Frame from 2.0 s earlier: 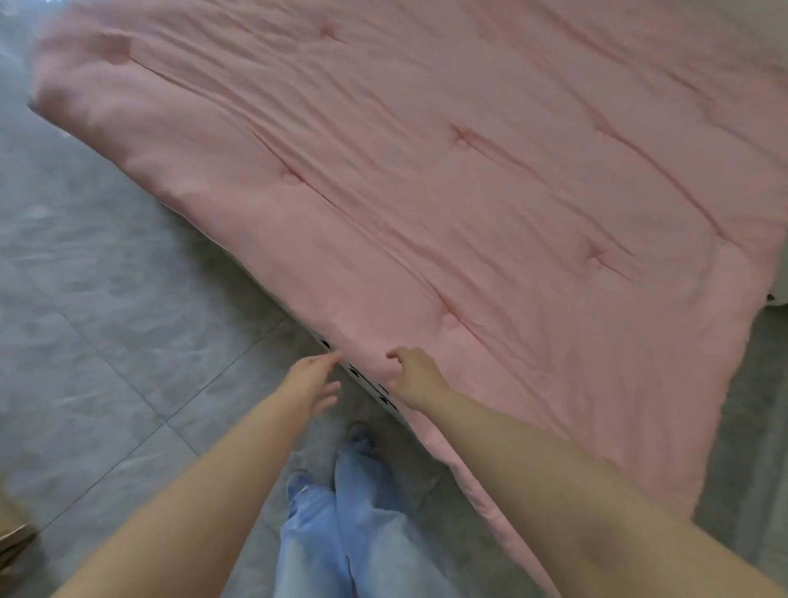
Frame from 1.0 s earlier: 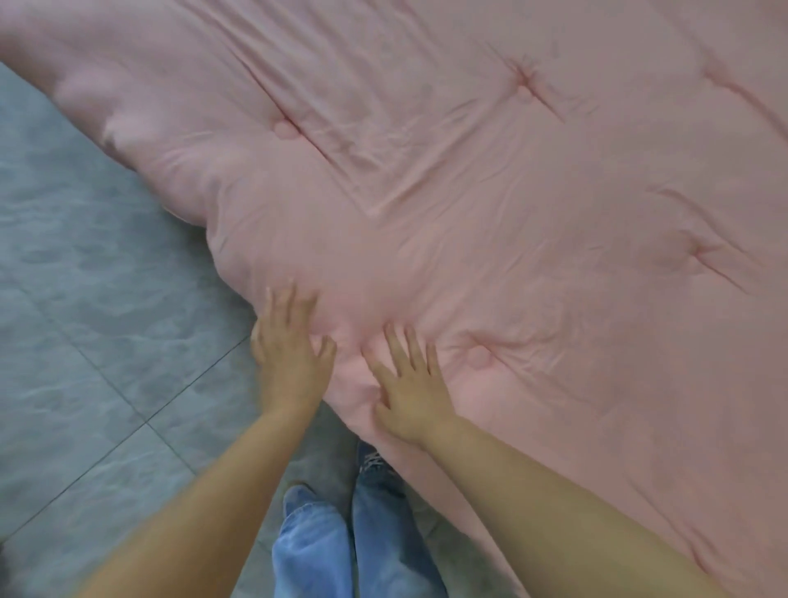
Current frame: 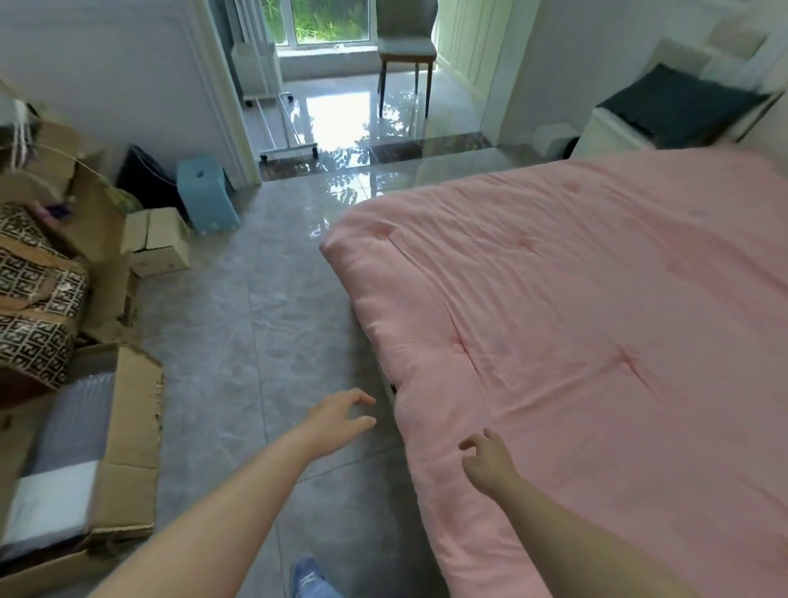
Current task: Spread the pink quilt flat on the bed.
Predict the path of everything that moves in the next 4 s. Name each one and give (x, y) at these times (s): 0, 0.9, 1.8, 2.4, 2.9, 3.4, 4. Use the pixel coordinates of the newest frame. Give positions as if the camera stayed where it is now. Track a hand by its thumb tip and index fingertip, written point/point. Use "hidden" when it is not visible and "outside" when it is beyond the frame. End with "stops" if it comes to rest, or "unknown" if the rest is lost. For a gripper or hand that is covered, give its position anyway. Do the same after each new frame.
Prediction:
pink quilt: (628, 321) (628, 321) (527, 247) (492, 267) (491, 219) (640, 210) (640, 210)
left hand: (374, 421)/(373, 404) (281, 285)/(290, 286) (357, 265)/(355, 272) (347, 266)/(349, 280) (329, 243)/(333, 241) (300, 149)/(304, 147) (319, 82)/(321, 83)
right hand: (470, 457)/(461, 444) (374, 355)/(388, 341) (372, 312)/(391, 309) (364, 312)/(366, 313) (344, 270)/(348, 273) (332, 176)/(335, 180) (359, 122)/(363, 123)

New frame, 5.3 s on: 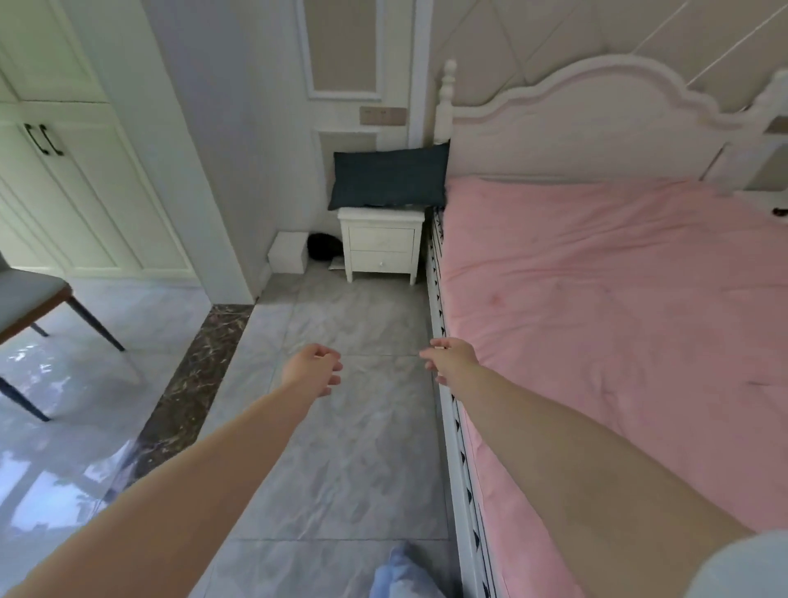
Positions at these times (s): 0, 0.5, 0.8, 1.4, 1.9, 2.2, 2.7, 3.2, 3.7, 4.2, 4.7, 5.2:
pink quilt: (665, 333) (665, 333) (665, 333) (665, 333) (665, 333) (665, 333) (665, 333) (665, 333) (665, 333) (530, 167) (524, 172) (507, 168)
left hand: (331, 354)/(337, 355) (366, 261)/(368, 264) (371, 229)/(373, 231) (411, 201)/(417, 202) (421, 172)/(426, 174) (421, 156)/(424, 159) (427, 140)/(428, 143) (447, 131)/(447, 136) (456, 150)/(456, 156) (466, 179)/(467, 177) (463, 181)/(463, 183) (450, 174)/(451, 177)
right hand: (420, 355)/(427, 344) (424, 268)/(431, 265) (426, 244)/(432, 243) (460, 215)/(466, 213) (466, 184)/(471, 184) (461, 172)/(465, 174) (461, 152)/(465, 153) (475, 155)/(479, 160) (468, 169)/(474, 175) (452, 189)/(472, 195) (467, 191)/(462, 198) (446, 186)/(442, 190)

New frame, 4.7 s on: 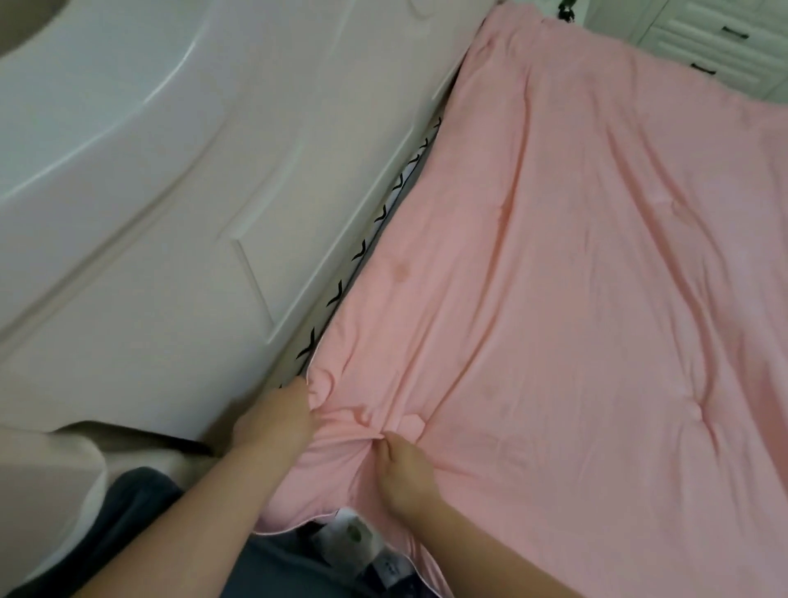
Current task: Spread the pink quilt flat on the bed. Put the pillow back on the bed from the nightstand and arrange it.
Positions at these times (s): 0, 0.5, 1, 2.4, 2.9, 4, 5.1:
pink quilt: (603, 284) (593, 325) (586, 351) (617, 344) (617, 359) (508, 295) (508, 295)
left hand: (314, 407)/(302, 396) (238, 439)/(240, 430) (373, 541)/(365, 474) outside outside/(561, 527) outside unknown
right hand: (382, 433)/(372, 448) (300, 510)/(300, 533) (423, 547)/(439, 550) outside outside/(565, 556) outside outside

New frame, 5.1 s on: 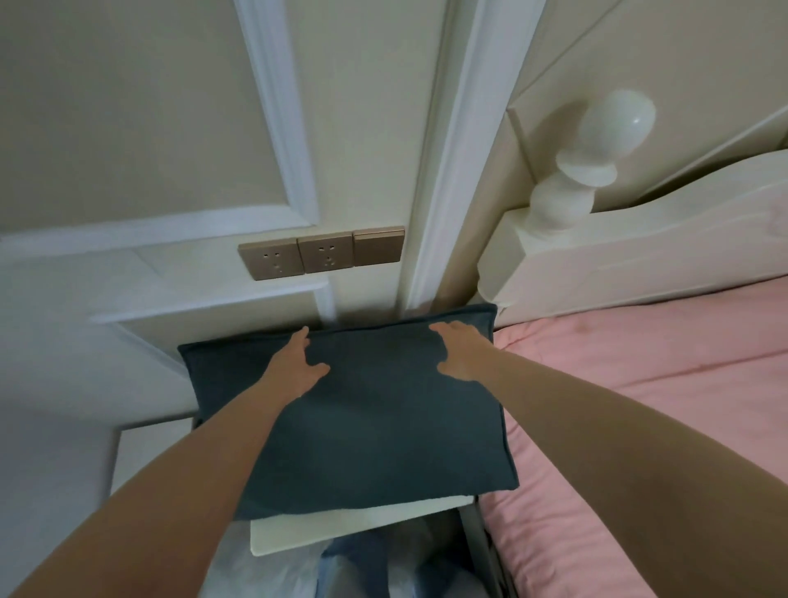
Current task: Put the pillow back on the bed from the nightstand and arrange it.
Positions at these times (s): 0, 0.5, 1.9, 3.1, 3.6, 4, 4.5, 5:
dark teal pillow: (363, 417) (331, 410) (365, 470) outside outside outside outside outside
left hand: (329, 365)/(303, 325) (300, 366)/(297, 334) (327, 428)/(315, 429) outside outside outside (742, 580)/(724, 502) (708, 578)/(706, 504)
right hand: (441, 364)/(433, 322) (405, 358)/(399, 314) (461, 457)/(459, 436) outside outside outside outside outside

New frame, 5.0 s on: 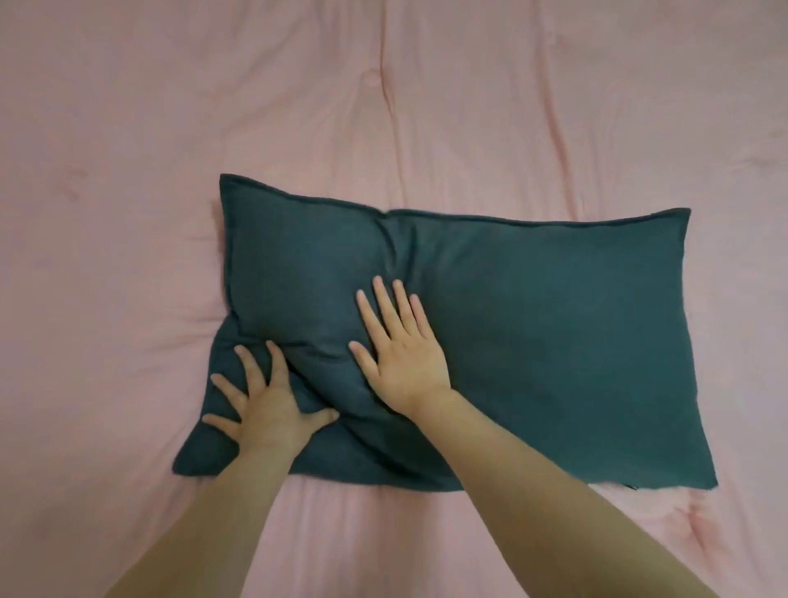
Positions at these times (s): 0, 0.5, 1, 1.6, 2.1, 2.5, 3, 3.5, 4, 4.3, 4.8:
dark teal pillow: (453, 345) (443, 345) (438, 348) (448, 354) (445, 349) (453, 348) (473, 339) (451, 339) (447, 349) (448, 353) (460, 360)
left hand: (346, 406)/(269, 337) (347, 407)/(271, 338) (349, 404)/(272, 333) (406, 428)/(380, 321) (434, 402)/(395, 308) (428, 398)/(391, 304) (374, 367)/(359, 306) (344, 351)/(321, 291) (382, 358)/(342, 306) (394, 352)/(353, 298) (431, 248)/(405, 208)
right hand: (355, 321)/(367, 265) (336, 349)/(339, 295) (409, 310)/(406, 259) (471, 314)/(492, 266) (537, 324)/(540, 288) (566, 293)/(590, 252) (551, 276)/(602, 209) (413, 294)/(428, 237) (484, 334)/(506, 295) (521, 339)/(536, 301) (516, 353)/(532, 310)

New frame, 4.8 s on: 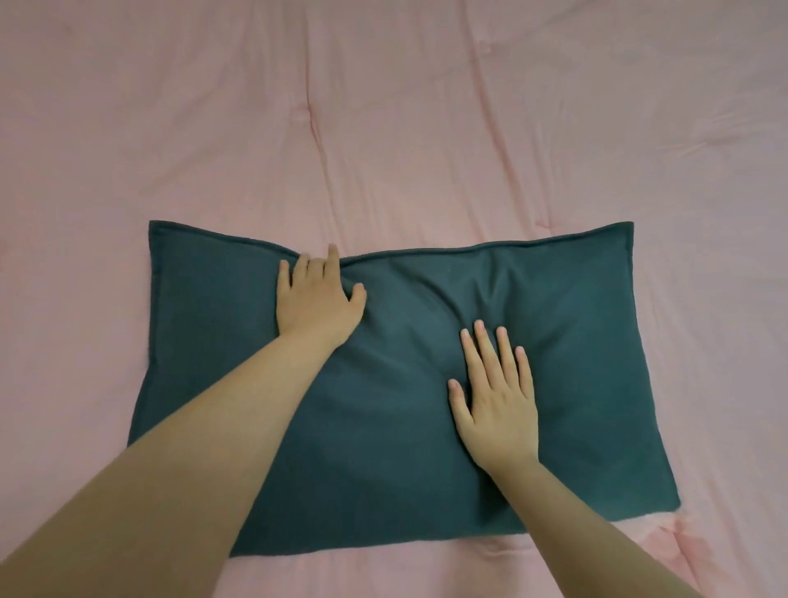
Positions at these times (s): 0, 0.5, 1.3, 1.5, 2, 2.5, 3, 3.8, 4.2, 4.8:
dark teal pillow: (400, 395) (410, 415) outside hidden hidden hidden outside outside outside outside
left hand: (358, 280)/(330, 243) (353, 320)/(333, 307) outside unknown
right hand: (458, 379)/(472, 332) (478, 427)/(481, 351) outside/(737, 560) unknown

